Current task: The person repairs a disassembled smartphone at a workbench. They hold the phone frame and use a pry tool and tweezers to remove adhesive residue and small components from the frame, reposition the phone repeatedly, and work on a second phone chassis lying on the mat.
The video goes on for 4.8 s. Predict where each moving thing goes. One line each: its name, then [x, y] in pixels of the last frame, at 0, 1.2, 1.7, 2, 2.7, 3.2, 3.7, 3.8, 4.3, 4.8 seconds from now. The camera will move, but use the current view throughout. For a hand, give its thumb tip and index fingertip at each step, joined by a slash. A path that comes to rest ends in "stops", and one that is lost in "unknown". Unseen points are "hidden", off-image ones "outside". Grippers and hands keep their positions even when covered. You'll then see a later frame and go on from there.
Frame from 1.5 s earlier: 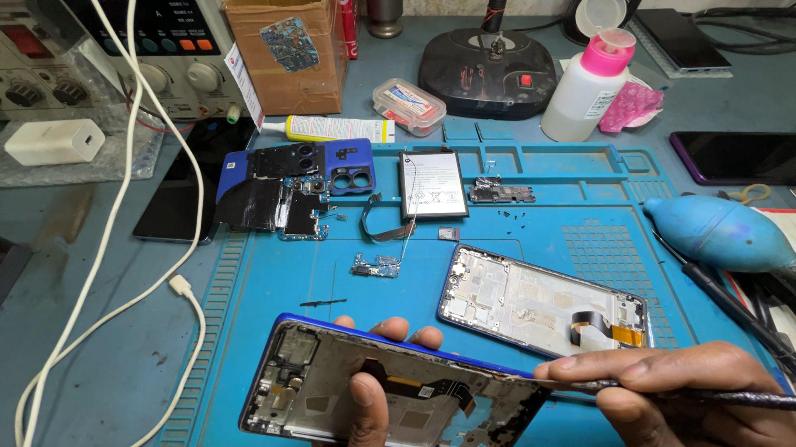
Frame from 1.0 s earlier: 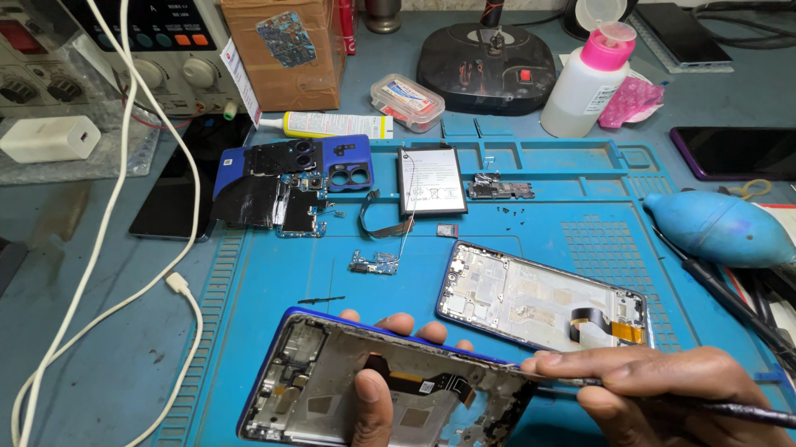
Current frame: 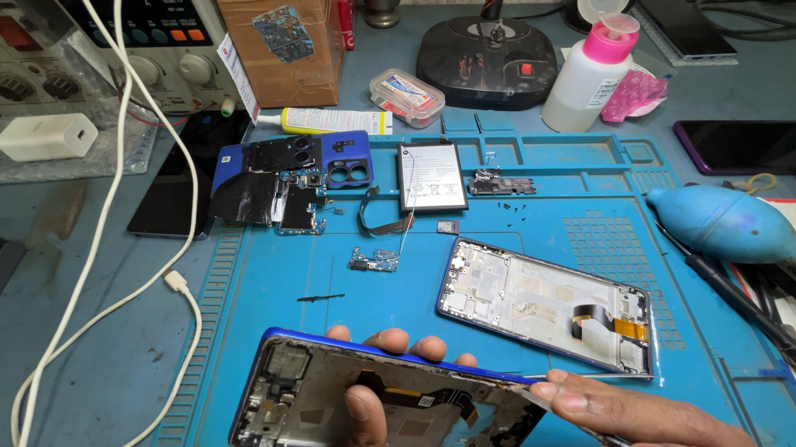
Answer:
blue-edged phone frame: [386, 400] [396, 386] [395, 386] [395, 385] [390, 382] [392, 382] [394, 377] [395, 376] [398, 361] [404, 311]
long black pry tool: [603, 435] [668, 394] [670, 393] [672, 393] [668, 409] [597, 402] [576, 411] [573, 407] [665, 414] [633, 311]
left hand: [357, 388]/[345, 336] [368, 370]/[358, 320] [366, 373]/[357, 320] [368, 371]/[358, 317] [368, 360]/[358, 312] [366, 365]/[356, 309] [376, 359]/[363, 304] [376, 359]/[361, 301] [380, 335]/[357, 278] [378, 282]/[394, 238]
right hand: [617, 445]/[572, 395] [618, 382]/[639, 363] [625, 380]/[647, 362] [627, 382]/[650, 363] [592, 392]/[627, 371] [590, 418]/[617, 395] [619, 440]/[590, 422] [600, 409]/[567, 383] [549, 366]/[575, 355] [529, 305]/[554, 296]

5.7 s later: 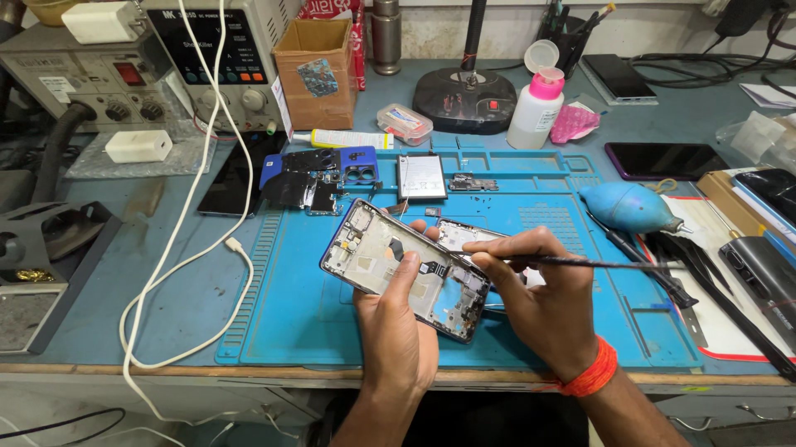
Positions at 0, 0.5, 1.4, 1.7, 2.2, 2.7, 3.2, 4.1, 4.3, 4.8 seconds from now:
long black pry tool: [572, 262] [596, 290] [581, 287] [579, 291] [591, 283] [585, 286] [577, 284] [558, 294] [560, 292] [562, 287]
left hand: [411, 254]/[403, 220] [406, 262]/[379, 215] [401, 267]/[376, 222] [399, 268]/[377, 222] [396, 272]/[373, 227] [397, 272]/[374, 227] [397, 269]/[372, 226] [404, 266]/[380, 221] stops
right hand: [478, 259]/[493, 253] [504, 272]/[530, 270] [499, 276]/[524, 274] [497, 279]/[520, 276] [517, 278]/[545, 273] [508, 279]/[537, 276] [503, 281]/[528, 275] [489, 286]/[504, 279] [488, 284]/[506, 276] [486, 282]/[504, 270]

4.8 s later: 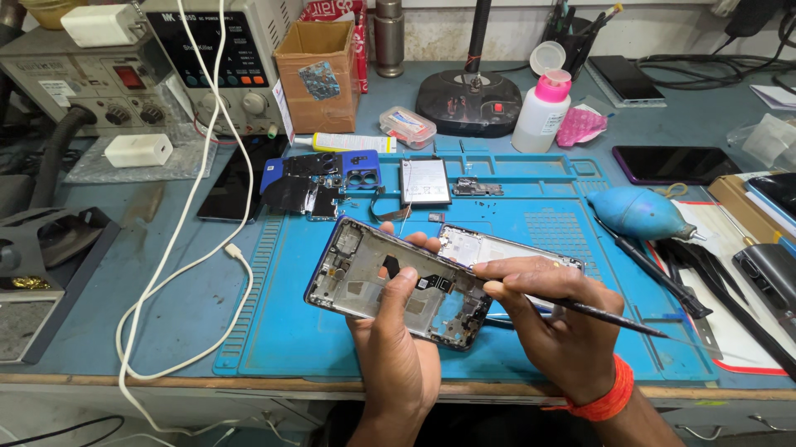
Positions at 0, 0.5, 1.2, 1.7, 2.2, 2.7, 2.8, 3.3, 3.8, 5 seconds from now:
blue-edged phone frame: [398, 283] [399, 283] [402, 284] [372, 291] [374, 294] [379, 300] [380, 299] [379, 301] [377, 304] [376, 307]
long black pry tool: [582, 308] [586, 313] [626, 222] [585, 263] stops
silver metal tweezers: [501, 320] [501, 320] [501, 320] [501, 320] [558, 262] [566, 258] [563, 260] [546, 284] [525, 320] [528, 309]
left hand: [410, 273]/[386, 226] [410, 275]/[386, 226] [407, 272]/[384, 233] [373, 276]/[354, 237] [368, 281]/[348, 239] [370, 280]/[352, 234] [372, 284]/[354, 236] [372, 288]/[353, 238] [370, 290]/[348, 239] [366, 289]/[347, 245]
right hand: [491, 289]/[511, 277] [494, 290]/[513, 276] [611, 261]/[615, 232] [543, 313]/[542, 287] [566, 273]/[562, 261] [546, 269]/[560, 254] [543, 272]/[557, 261] [517, 283]/[540, 278] [504, 307]/[536, 308] [508, 301]/[537, 298]

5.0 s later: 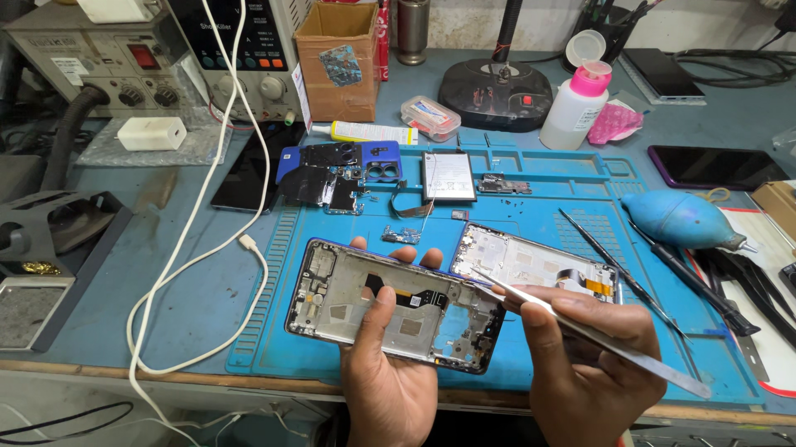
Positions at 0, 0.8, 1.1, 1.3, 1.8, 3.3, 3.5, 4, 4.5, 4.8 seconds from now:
silver metal tweezers: [597, 337] [606, 333] [609, 353] [609, 353] [607, 358] [523, 277] [520, 277] [519, 291] [558, 242] [587, 222]
left hand: [386, 289]/[365, 241] [384, 298]/[359, 248] [382, 298]/[358, 247] [383, 297]/[356, 249] [382, 300]/[358, 251] [405, 292]/[381, 240] [406, 291]/[381, 240] [410, 294]/[382, 240] [401, 292]/[375, 239] [399, 292]/[374, 237]
right hand: [535, 308]/[566, 306] [548, 305]/[575, 308] [553, 324]/[588, 320] [552, 324]/[583, 326] [545, 322]/[575, 324] [486, 293]/[489, 274] [490, 289]/[493, 275] [491, 293]/[493, 274] [528, 269]/[518, 270] [587, 237]/[578, 228]

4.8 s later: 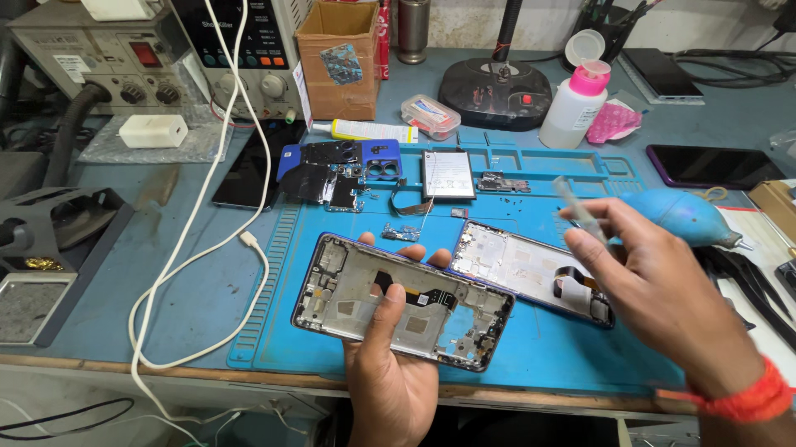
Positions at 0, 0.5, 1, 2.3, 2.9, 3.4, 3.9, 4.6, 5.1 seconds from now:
long black pry tool: [619, 271] [619, 271] [663, 232] [653, 354] [624, 371] [632, 366] [644, 366] [637, 358] [642, 332]
silver metal tweezers: [585, 221] [627, 247] stops
right hand: [585, 236]/[576, 228] [619, 260]/[626, 255] [665, 182]/[665, 174] [551, 320]/[574, 324] [529, 332]/[557, 327] [523, 325]/[552, 321] [522, 321]/[550, 315] [520, 317]/[550, 309] [514, 302]/[537, 291]

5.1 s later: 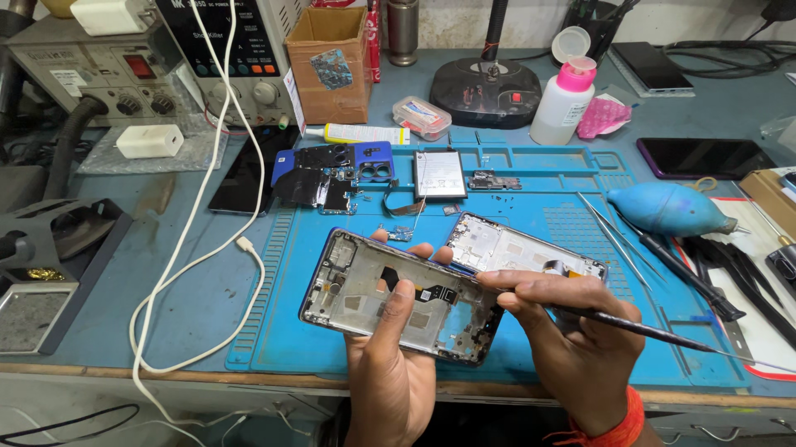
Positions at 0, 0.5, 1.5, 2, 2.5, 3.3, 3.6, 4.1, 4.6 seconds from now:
long black pry tool: [609, 319] [594, 328] [586, 333] [621, 321] [635, 340] [634, 344] [619, 353] [604, 358] [622, 319]
right hand: [507, 298]/[528, 286] [495, 301]/[510, 286] [491, 299]/[507, 288] [506, 294]/[530, 281] [525, 305]/[551, 298] [526, 310]/[548, 301] [514, 313]/[536, 303] [502, 312]/[523, 306] [511, 303]/[526, 287]

